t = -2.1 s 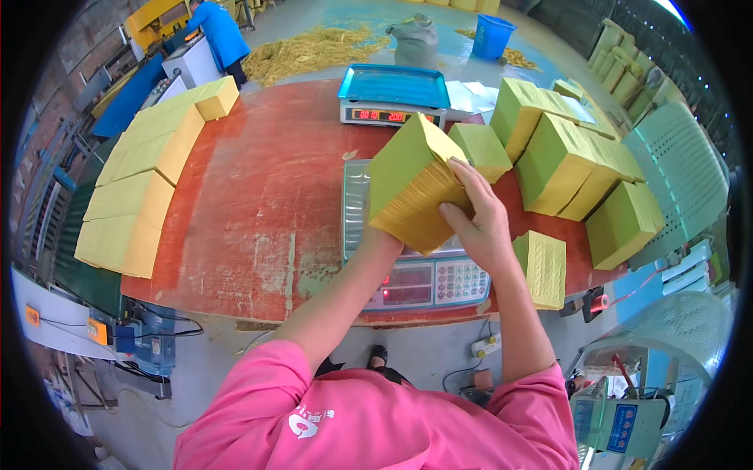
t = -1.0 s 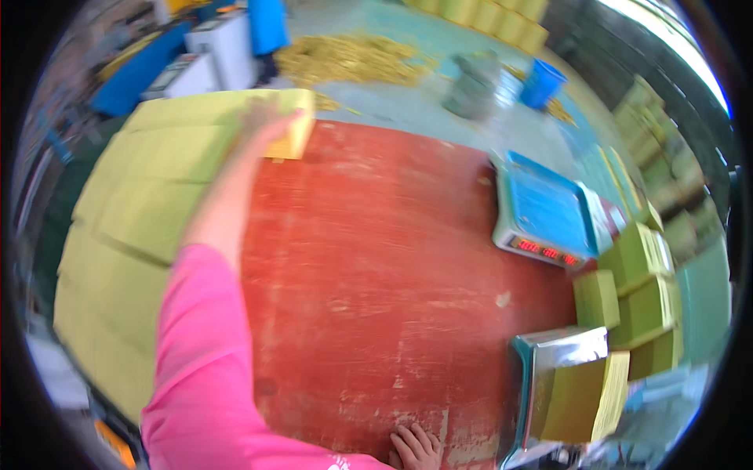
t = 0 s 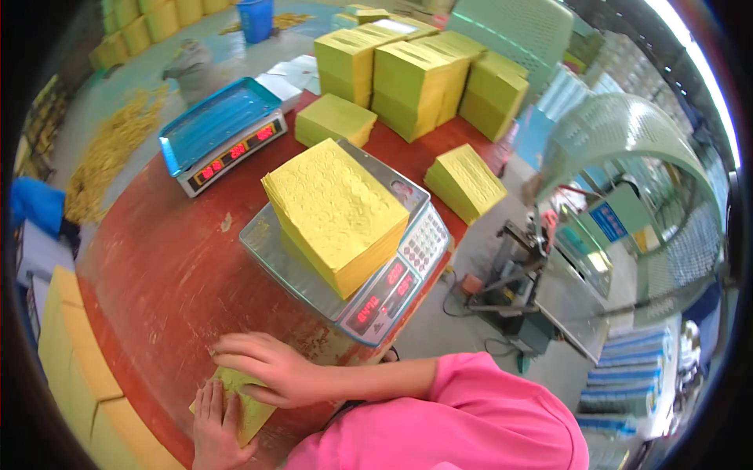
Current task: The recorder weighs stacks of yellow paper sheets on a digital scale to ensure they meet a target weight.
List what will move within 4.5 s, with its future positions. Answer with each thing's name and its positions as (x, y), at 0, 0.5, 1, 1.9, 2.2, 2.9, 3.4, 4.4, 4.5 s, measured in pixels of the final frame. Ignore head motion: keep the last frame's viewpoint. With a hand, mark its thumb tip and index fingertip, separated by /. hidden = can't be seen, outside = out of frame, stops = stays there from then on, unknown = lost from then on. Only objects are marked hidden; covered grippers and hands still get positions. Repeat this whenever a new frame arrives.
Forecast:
yellow paper stack: (238, 402) (290, 456) (306, 460) (357, 170) (359, 185) (368, 201) (342, 187) (334, 193) (334, 193)
left hand: (252, 440)/(232, 392) outside/(297, 460) (317, 464)/(302, 451) (255, 144)/(250, 147) (278, 156)/(268, 164) (292, 165)/(261, 170) (253, 202)/(256, 196) (257, 409)/(231, 407) (256, 411)/(231, 409)
right hand: (246, 384)/(227, 361) (286, 415)/(263, 390) (317, 438)/(290, 404) (363, 124)/(334, 134) (360, 143)/(335, 152) (370, 157)/(344, 164) (371, 149)/(343, 147) (451, 219)/(441, 216) (452, 219)/(445, 213)

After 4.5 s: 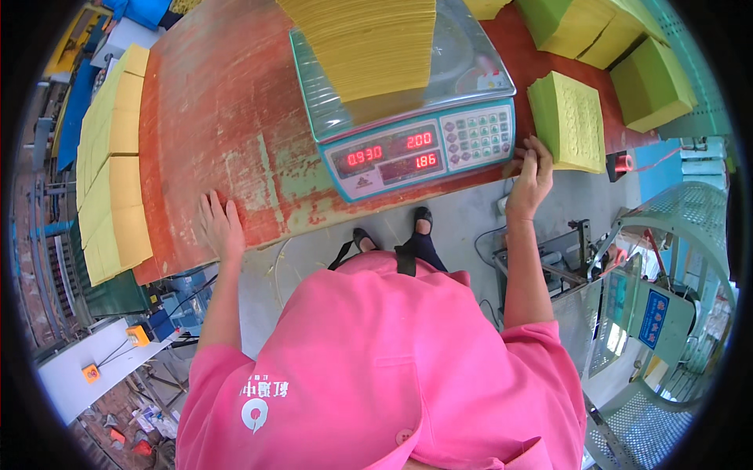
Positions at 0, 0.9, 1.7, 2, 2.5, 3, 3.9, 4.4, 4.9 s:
few embossed yellow sheets: hidden hidden (580, 120) (577, 116) (586, 120) (570, 172) outside outside outside
left hand: (229, 203)/(211, 192) (217, 192)/(209, 181) (574, 168)/(580, 151) (573, 168)/(575, 158) (586, 164)/(587, 155) (552, 183)/(555, 154) outside outside outside
right hand: (532, 150)/(529, 138) (521, 154)/(521, 143) (538, 209)/(535, 198) (525, 208)/(520, 201) (544, 208)/(540, 199) (580, 202)/(573, 190) unknown

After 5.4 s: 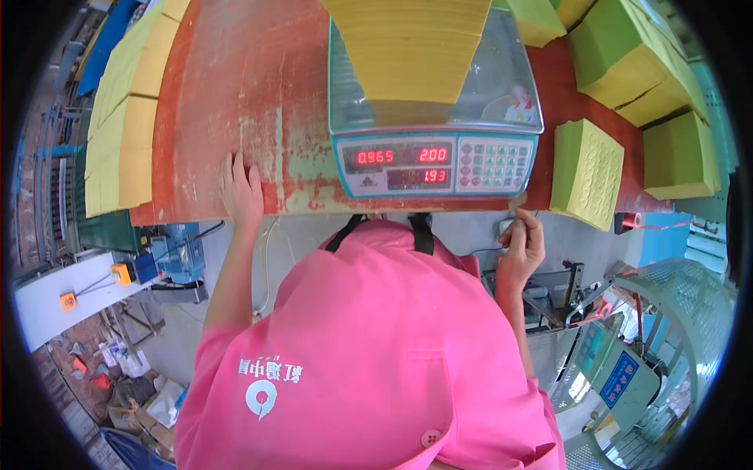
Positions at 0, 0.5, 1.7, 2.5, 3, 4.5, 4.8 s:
yellow paper stack: (409, 73) (409, 73) (420, 129) (619, 168) (640, 180) hidden hidden
yellow paper stack: hidden hidden (389, 36) (632, 53) (683, 147) hidden hidden
yellow paper stack: (127, 180) (127, 180) hidden hidden hidden (137, 181) (143, 176)
left hand: (254, 170)/(238, 154) (253, 176)/(239, 162) outside outside (677, 113)/(665, 125) (122, 176)/(112, 182) (136, 173)/(123, 171)
right hand: (518, 223)/(515, 213) (523, 216)/(519, 210) (473, 87)/(469, 65) (609, 172)/(580, 147) (648, 182)/(637, 166) (228, 207)/(220, 206) (211, 233)/(207, 234)

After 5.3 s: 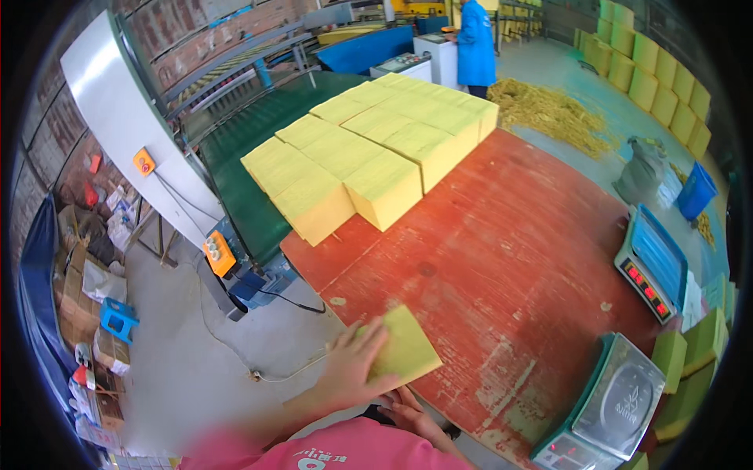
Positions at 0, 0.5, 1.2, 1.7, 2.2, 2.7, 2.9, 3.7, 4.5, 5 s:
yellow paper stack: (398, 347) (573, 352) (632, 394) (634, 398) (634, 398) (634, 398) (634, 398) (634, 398) (634, 398) (623, 411)
yellow paper stack: (385, 188) (385, 188) (385, 188) (399, 194) (413, 320) (413, 403) (418, 408) (685, 363) (667, 354) (670, 355)
left hand: (393, 374)/(380, 327) (561, 378)/(574, 370) (472, 269)/(455, 246) (402, 211)/(398, 175) (355, 317)/(350, 277) (389, 410)/(375, 371) (397, 410)/(394, 384) (712, 338)/(700, 328) (686, 320)/(672, 318) (668, 332)/(670, 340)
right hand: (395, 403)/(393, 379) (567, 443)/(621, 407) (620, 419)/(654, 383) (419, 297)/(419, 269) (422, 315)/(439, 285) (425, 403)/(453, 368) (441, 420)/(464, 386) (690, 388)/(686, 374) (670, 390)/(665, 377) (682, 368)/(671, 357)

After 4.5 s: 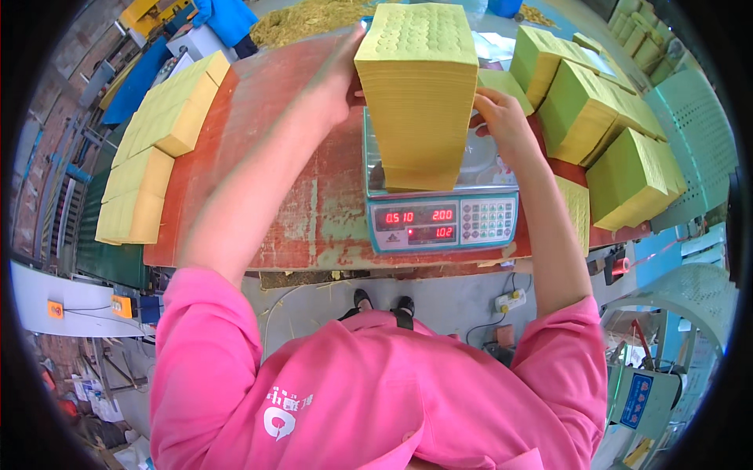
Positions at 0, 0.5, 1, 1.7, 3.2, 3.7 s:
yellow paper stack: (421, 164) (434, 152) stops
yellow paper stack: (418, 76) (442, 78) (431, 98) stops
thin bundle of yellow sheets: (418, 33) (444, 20) hidden hidden (436, 6) (443, 16)
left hand: (376, 36)/(388, 52) (386, 61)/(423, 67) (264, 190)/(260, 182) (275, 173)/(273, 162) (407, 17)/(419, 4) (411, 50)/(423, 15)
right hand: (469, 97)/(458, 96) (472, 74)/(457, 80) (530, 253)/(518, 242) (494, 269)/(487, 260) (536, 189)/(506, 173) (485, 2)/(474, 8)

